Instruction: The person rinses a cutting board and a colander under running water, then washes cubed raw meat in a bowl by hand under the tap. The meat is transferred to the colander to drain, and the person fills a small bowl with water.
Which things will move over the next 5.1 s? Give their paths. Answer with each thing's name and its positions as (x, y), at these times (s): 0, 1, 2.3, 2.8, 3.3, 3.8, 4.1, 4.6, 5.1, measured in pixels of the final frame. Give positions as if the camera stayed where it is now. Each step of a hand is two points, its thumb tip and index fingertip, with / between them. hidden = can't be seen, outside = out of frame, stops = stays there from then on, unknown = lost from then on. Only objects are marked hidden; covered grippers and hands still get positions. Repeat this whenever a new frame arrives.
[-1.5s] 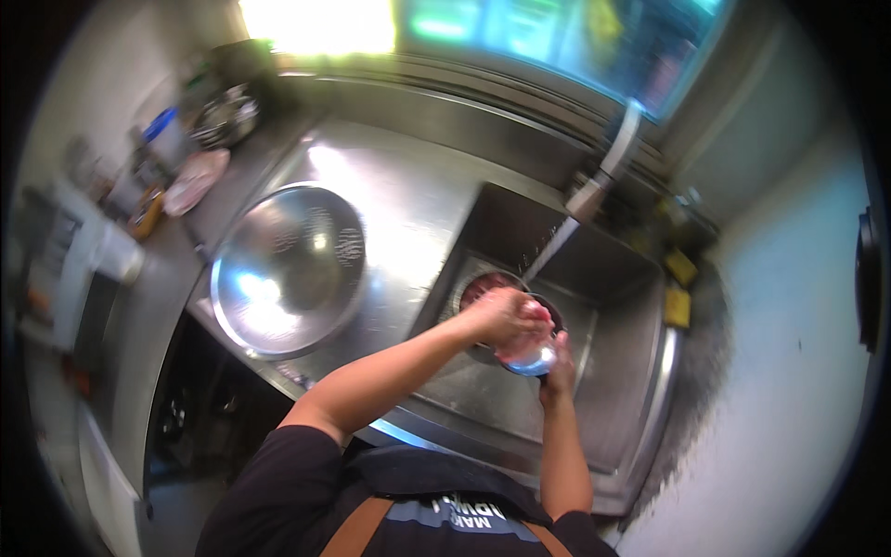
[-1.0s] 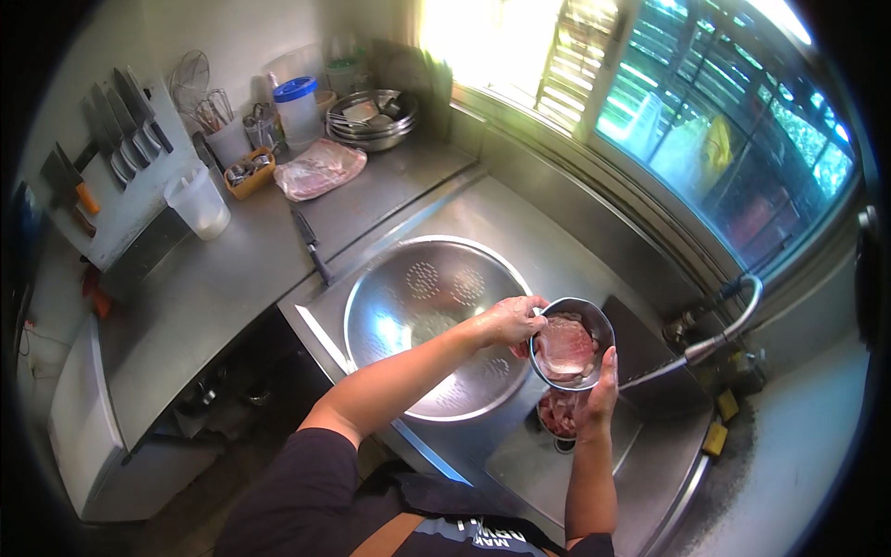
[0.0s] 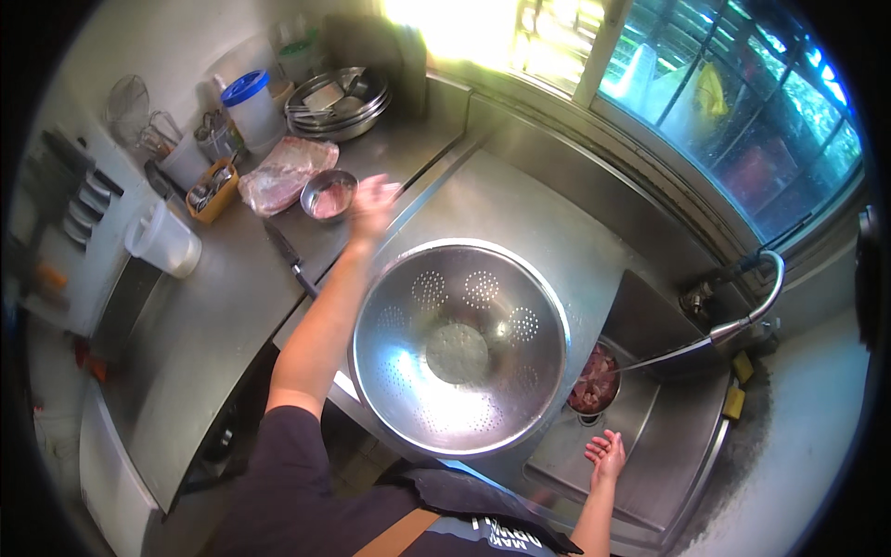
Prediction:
cubed raw meat: (593, 380) (593, 380) (581, 374) (584, 370) (588, 368) (573, 376) (588, 368) stops
left hand: (393, 187)/(386, 177) (586, 332)/(576, 306) stops
right hand: (620, 433)/(606, 432) (622, 376)/(626, 370) (564, 385)/(573, 378) (573, 404)/(572, 387) (579, 383)/(582, 370) (565, 375)/(572, 364) (578, 380)/(579, 367) (554, 381)/(556, 374) (579, 401)/(581, 388)

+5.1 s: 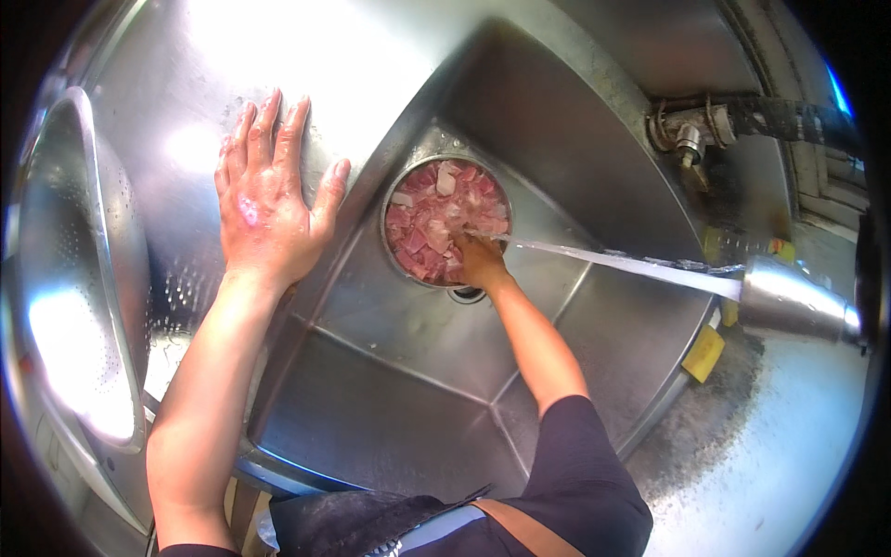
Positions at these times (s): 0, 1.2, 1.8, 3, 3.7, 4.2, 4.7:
single small piece of raw meat: hidden hidden hidden hidden (389, 290) (359, 295) hidden
right hand: (451, 265)/(457, 243) (437, 207)/(441, 193) (442, 255)/(453, 234) (439, 246)/(449, 217) (442, 227)/(449, 215) (368, 299)/(363, 291) (414, 233)/(419, 210)

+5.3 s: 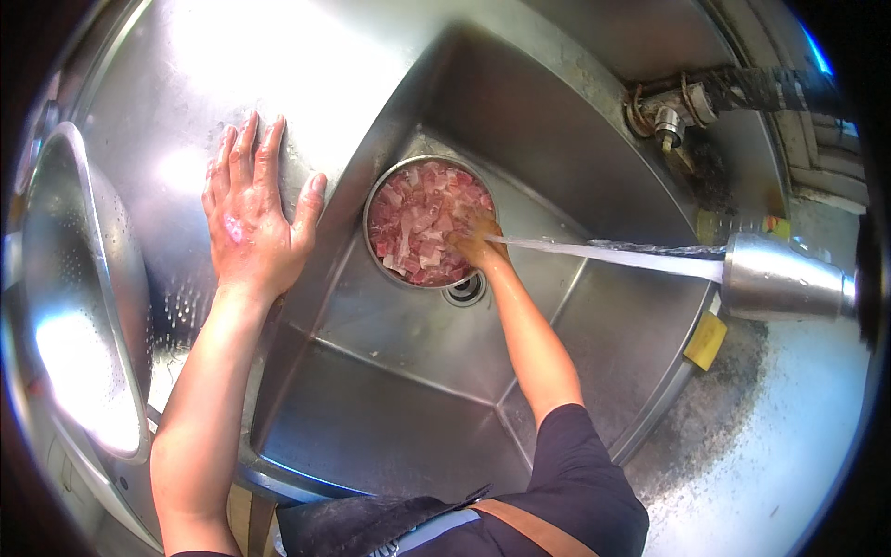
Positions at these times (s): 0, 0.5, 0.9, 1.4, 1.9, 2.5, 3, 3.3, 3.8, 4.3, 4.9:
right hand: (445, 238)/(455, 210) (439, 213)/(450, 199) (418, 263)/(412, 240) (411, 223)/(426, 208) (427, 219)/(432, 183) (448, 274)/(434, 239) (432, 282)/(428, 257) (484, 278)/(487, 275) (469, 296)/(483, 295) (463, 275)/(471, 273) (470, 290)/(474, 286)

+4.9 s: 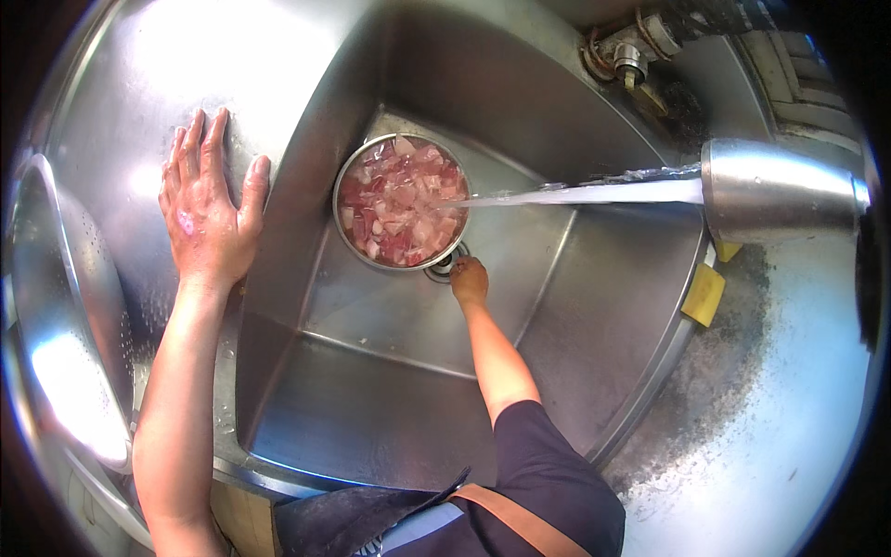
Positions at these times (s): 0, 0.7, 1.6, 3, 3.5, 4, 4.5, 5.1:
large steel colander: (67, 317) (67, 317) (67, 317) (545, 450) (546, 313) (539, 257) (528, 245) (531, 251)
steel mixing bowl: (401, 202) (401, 202) (401, 202) (401, 202) (403, 199) (388, 224) (367, 281) (367, 295)
cubed raw meat: (401, 202) (401, 202) (401, 202) (401, 202) (405, 201) (388, 224) (365, 281) (367, 294)
left hand: (258, 161)/(223, 110) (259, 164)/(221, 113) (199, 251)/(206, 210) (370, 393)/(364, 361) (368, 245)/(357, 245) (356, 273)/(356, 270) (327, 317)/(326, 318) (327, 299)/(310, 298)
right hand: (454, 266)/(458, 262) (445, 240)/(452, 233) (595, 68)/(580, 97) (540, 432)/(542, 418) (531, 360)/(531, 356) (518, 317)/(519, 315) (540, 309)/(525, 305) (438, 289)/(431, 287)

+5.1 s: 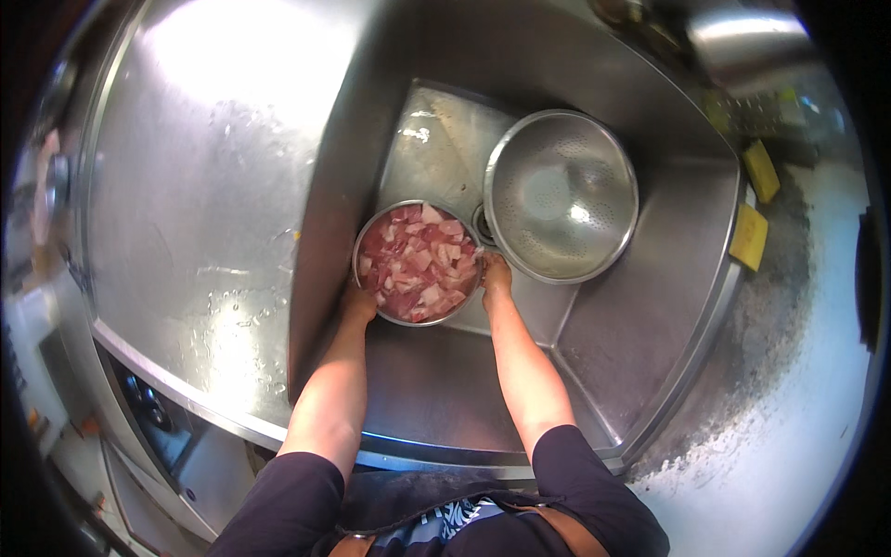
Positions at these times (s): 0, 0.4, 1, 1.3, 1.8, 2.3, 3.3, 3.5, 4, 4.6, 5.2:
large steel colander: (561, 196) (561, 196) (561, 196) (561, 196) (561, 196) (561, 196) (561, 196) (561, 196) (561, 196) (542, 196) (502, 271)
steel mixing bowl: (416, 263) (418, 265) (453, 287) (518, 283) (560, 259) (612, 251) (544, 310) (459, 245) (191, 58) (214, 47) (214, 47)
cubed raw meat: (416, 263) (419, 265) (448, 281) (512, 277) (558, 234) (560, 202) (556, 188) (556, 188) (556, 188) (545, 198) (493, 285)
left hand: (377, 271)/(360, 273) (379, 275)/(370, 286) (386, 307)/(377, 297) (451, 285)/(435, 266) (507, 248)/(491, 237) (557, 275)/(559, 277) (457, 337)/(468, 339) (356, 306)/(367, 292) (156, 165)/(189, 158) (461, 225)/(445, 210) (377, 288)/(372, 281)
right hand: (486, 252)/(479, 252) (487, 245)/(479, 245) (522, 277)/(525, 281) (574, 292)/(578, 296) (611, 276)/(614, 276) (654, 203)/(654, 200) (613, 372)/(619, 357) (648, 321)/(645, 303) (593, 283)/(590, 286) (614, 184)/(624, 184) (609, 259)/(616, 260)

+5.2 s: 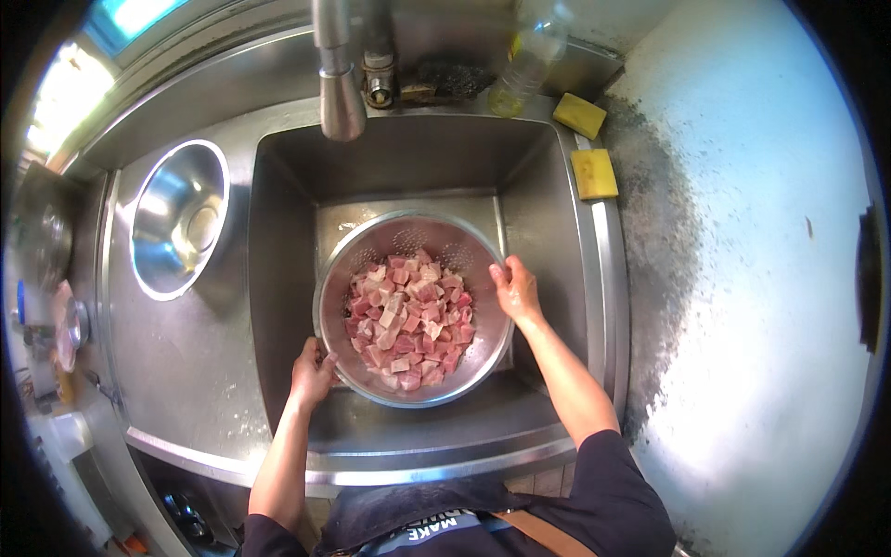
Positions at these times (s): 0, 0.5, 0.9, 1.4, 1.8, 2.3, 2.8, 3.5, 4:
large steel colander: (415, 309) (399, 313) (375, 327) (420, 252) (410, 220) (310, 215) (312, 222) (265, 217) (265, 217)
cubed raw meat: (409, 320) (406, 343) (384, 369) (426, 318) (410, 283) (308, 252) (315, 253) (334, 331) (334, 331)
left hand: (331, 350)/(327, 347) (279, 346)/(278, 346) (219, 392)/(224, 396) (223, 458)/(224, 432) (198, 390)/(190, 353) (189, 231)/(180, 234) (189, 225)/(168, 223) (648, 520)/(651, 513) outside
right hand: (491, 265)/(503, 264) (517, 278)/(530, 284) (528, 265)/(527, 262) (536, 217)/(531, 204) (528, 201)/(527, 186) (421, 219)/(431, 210) (506, 355)/(517, 340) (536, 478)/(545, 458) (567, 525)/(566, 521)

